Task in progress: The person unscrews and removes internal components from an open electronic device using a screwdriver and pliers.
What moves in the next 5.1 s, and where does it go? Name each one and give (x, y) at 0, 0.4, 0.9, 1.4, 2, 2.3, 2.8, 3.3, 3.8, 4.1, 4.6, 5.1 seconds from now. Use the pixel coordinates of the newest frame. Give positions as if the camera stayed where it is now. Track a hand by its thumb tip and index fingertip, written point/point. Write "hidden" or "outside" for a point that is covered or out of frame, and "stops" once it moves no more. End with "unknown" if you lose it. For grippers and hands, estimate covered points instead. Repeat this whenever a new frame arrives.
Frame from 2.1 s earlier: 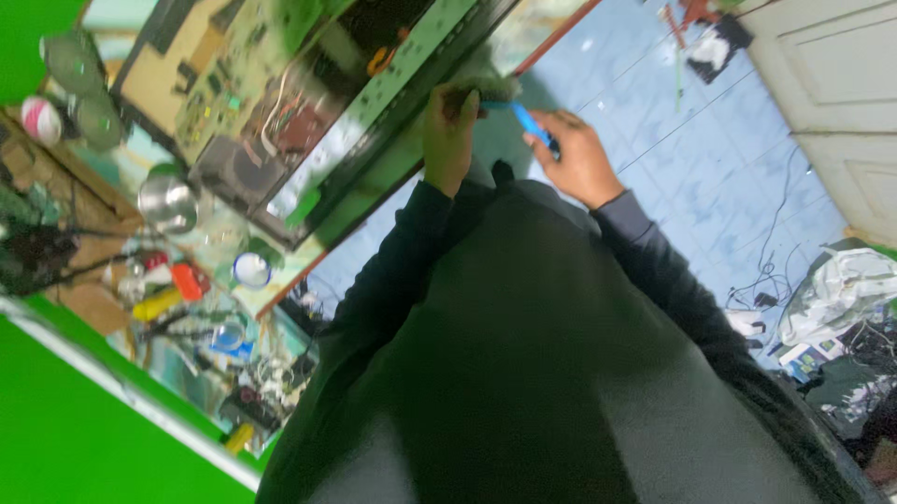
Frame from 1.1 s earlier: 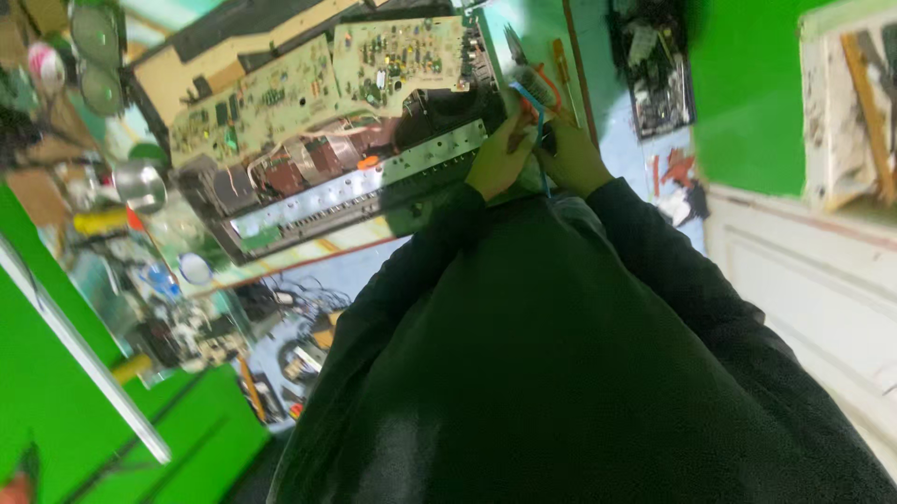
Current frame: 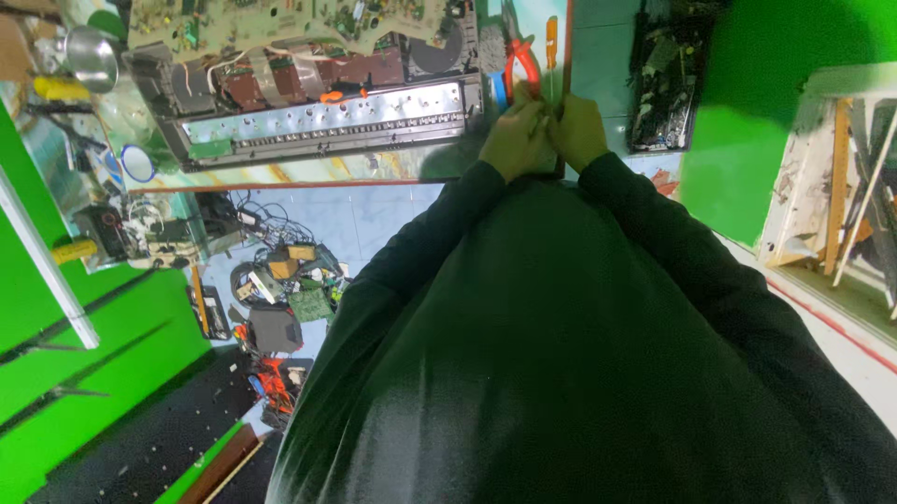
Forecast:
orange and black screwdriver: (342, 95) (342, 95) (342, 95) (342, 95) (342, 95) (342, 95) (342, 95) (342, 95) (342, 95) (342, 95) (351, 99) (360, 103)
left hand: (545, 118)/(543, 101) (545, 111)/(543, 97) (550, 114)/(548, 94) (522, 86)/(540, 77) (531, 106)/(554, 88) (527, 97)/(546, 86) (540, 104)/(541, 86) (535, 112)/(529, 101) (478, 113)/(477, 104) (425, 122)/(420, 131) (362, 113)/(366, 87) (344, 118)/(319, 82)
right hand: (546, 113)/(558, 112) (545, 120)/(552, 120) (543, 124)/(554, 123) (547, 128)/(536, 117) (534, 118)/(542, 113) (538, 128)/(540, 125) (536, 143)/(531, 137) (533, 142)/(536, 132) (541, 135)/(546, 121) (463, 124)/(471, 119) (390, 109)/(386, 90) (380, 115)/(379, 106)

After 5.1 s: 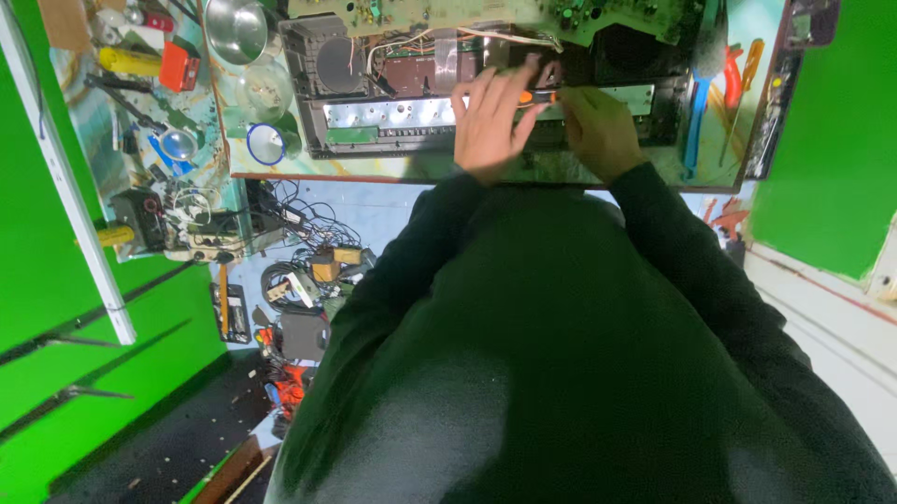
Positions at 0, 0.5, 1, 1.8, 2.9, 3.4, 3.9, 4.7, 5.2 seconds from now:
orange and black screwdriver: (537, 97) (487, 128) (396, 182) (353, 177) (391, 183) (387, 196) (389, 193) (330, 167) (323, 165)
left hand: (537, 108)/(522, 68) (475, 155)/(468, 126) (347, 182)/(332, 157) (301, 166)/(299, 151) (325, 138)/(327, 117) (337, 153)/(345, 124) (337, 155)/(350, 130) (309, 182)/(311, 146) (299, 166)/(300, 151)
right hand: (566, 109)/(563, 101) (478, 145)/(476, 138) (356, 189)/(350, 181) (294, 164)/(293, 156) (338, 136)/(342, 135) (338, 139)/(340, 134) (340, 143)/(343, 136) (343, 151)/(341, 138) (340, 153)/(330, 133)

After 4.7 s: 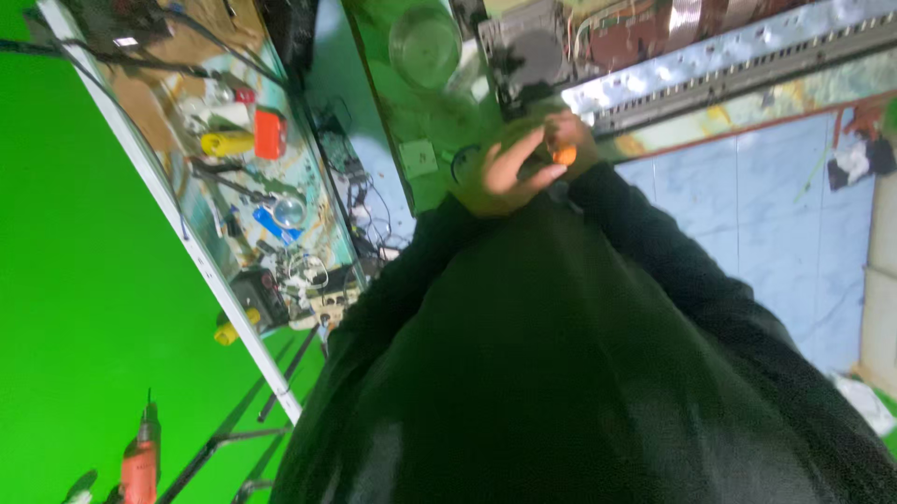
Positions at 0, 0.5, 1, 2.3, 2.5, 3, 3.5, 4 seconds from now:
orange and black screwdriver: (562, 153) (557, 151) (525, 119) (532, 120) (538, 123) (530, 128) stops
left hand: (557, 170)/(559, 130) (546, 155)/(549, 137) (523, 132)/(520, 101) (534, 133)/(531, 107) (536, 137)/(531, 109) (529, 137)/(524, 110) (524, 134)/(520, 114) (530, 139)/(533, 119)
right hand: (530, 145)/(526, 132) (529, 147)/(517, 129) (535, 137)/(528, 102) (540, 133)/(532, 105) (533, 134)/(526, 110) (528, 138)/(532, 110) (525, 141)/(519, 113) (527, 140)/(524, 112)

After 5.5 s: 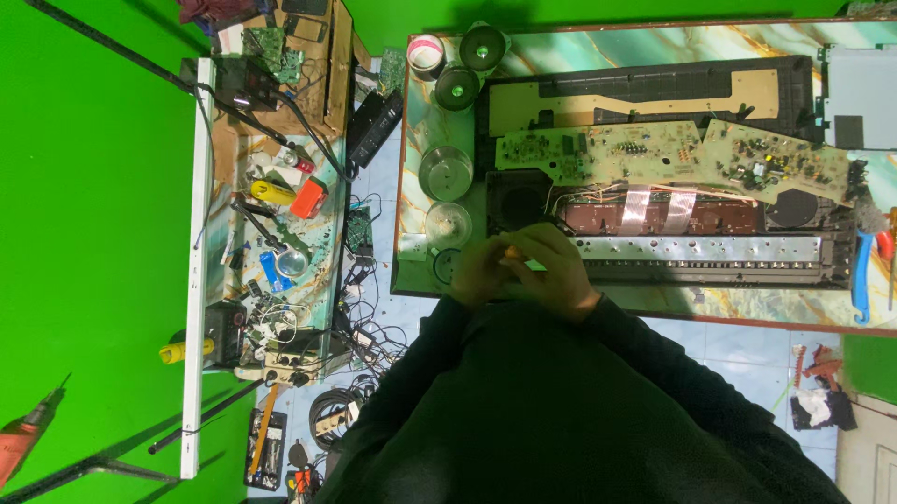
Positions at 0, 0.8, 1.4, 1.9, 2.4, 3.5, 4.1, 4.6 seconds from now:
orange and black screwdriver: (512, 253) (509, 250) (512, 250) (512, 245) (499, 241) (488, 229) (476, 176) (492, 151)
left hand: (514, 262)/(519, 242) (513, 263)/(521, 241) (510, 261)/(515, 240) (517, 256)/(521, 237) (515, 249)/(518, 240) (515, 248)/(517, 241) (499, 238)/(503, 237) (505, 232)/(508, 237)
right hand: (509, 259)/(508, 236) (510, 256)/(510, 238) (508, 258)/(512, 235) (520, 252)/(512, 223) (535, 241)/(528, 230) (518, 260)/(520, 251) (518, 251)/(520, 241) (514, 241)/(516, 230)

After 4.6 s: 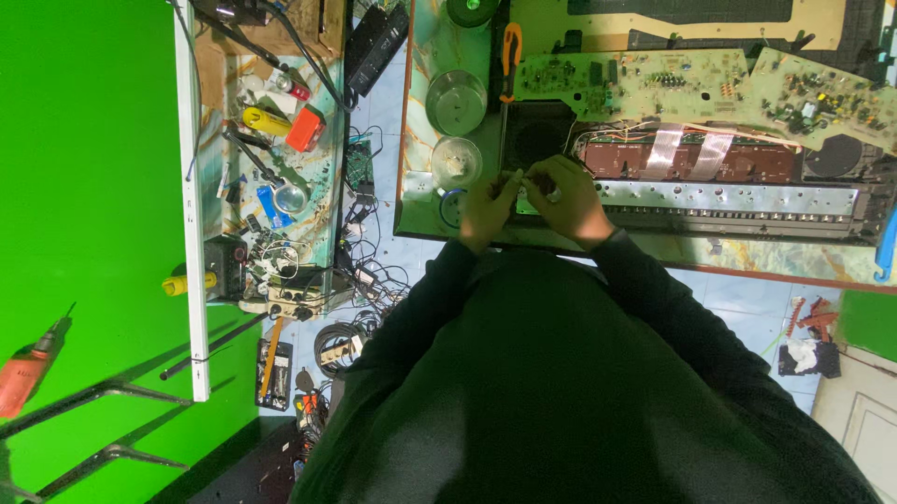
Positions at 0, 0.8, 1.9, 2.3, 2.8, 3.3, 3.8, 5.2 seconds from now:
orange and black screwdriver: (509, 81) (494, 84) (470, 85) (479, 85) (468, 89) (460, 84) (421, 93) (252, 108)
left hand: (518, 176)/(520, 182) (518, 169)/(520, 187) (473, 133)/(515, 157) (473, 133)/(516, 159) (469, 132)/(513, 156) (465, 132)/(511, 152) (427, 140)/(476, 158) (300, 156)/(325, 183)
right hand: (528, 186)/(531, 174) (532, 185)/(535, 171) (514, 211)/(513, 192) (514, 206)/(515, 192) (516, 211)/(516, 188) (522, 209)/(519, 174) (506, 203)/(495, 188) (314, 217)/(311, 203)

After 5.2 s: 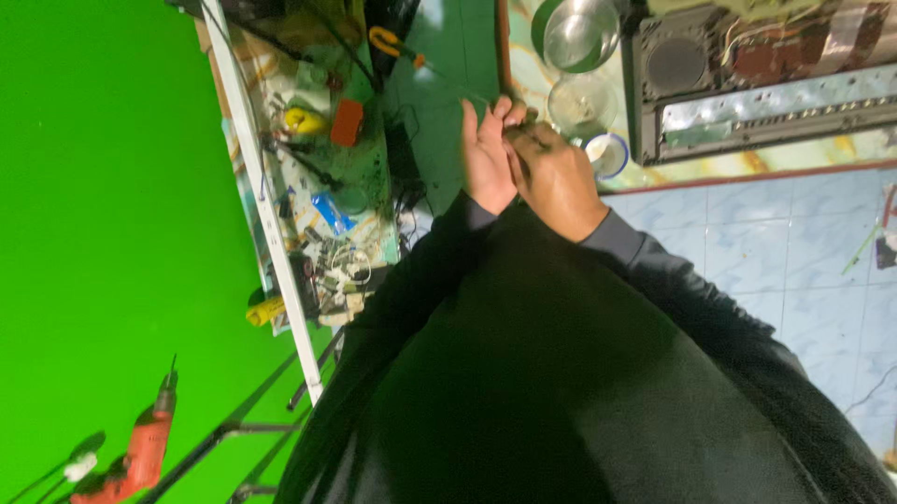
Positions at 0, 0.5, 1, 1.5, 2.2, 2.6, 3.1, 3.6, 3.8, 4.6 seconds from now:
orange and black screwdriver: (413, 57) (467, 29) outside outside outside outside outside (845, 32) (851, 47) (873, 95)
left hand: (466, 101)/(499, 122) (515, 95)/(538, 122) (664, 19)/(656, 51) outside outside/(694, 28) outside/(694, 20) outside/(679, 26) (739, 10)/(730, 25) (761, 14)/(756, 23) (807, 18)/(802, 20)
right hand: (511, 155)/(507, 139) (537, 158)/(542, 138) (658, 76)/(677, 58) outside (677, 54)/(686, 50) (663, 53)/(680, 46) (665, 55)/(675, 52) outside outside (862, 9)/(856, 12)

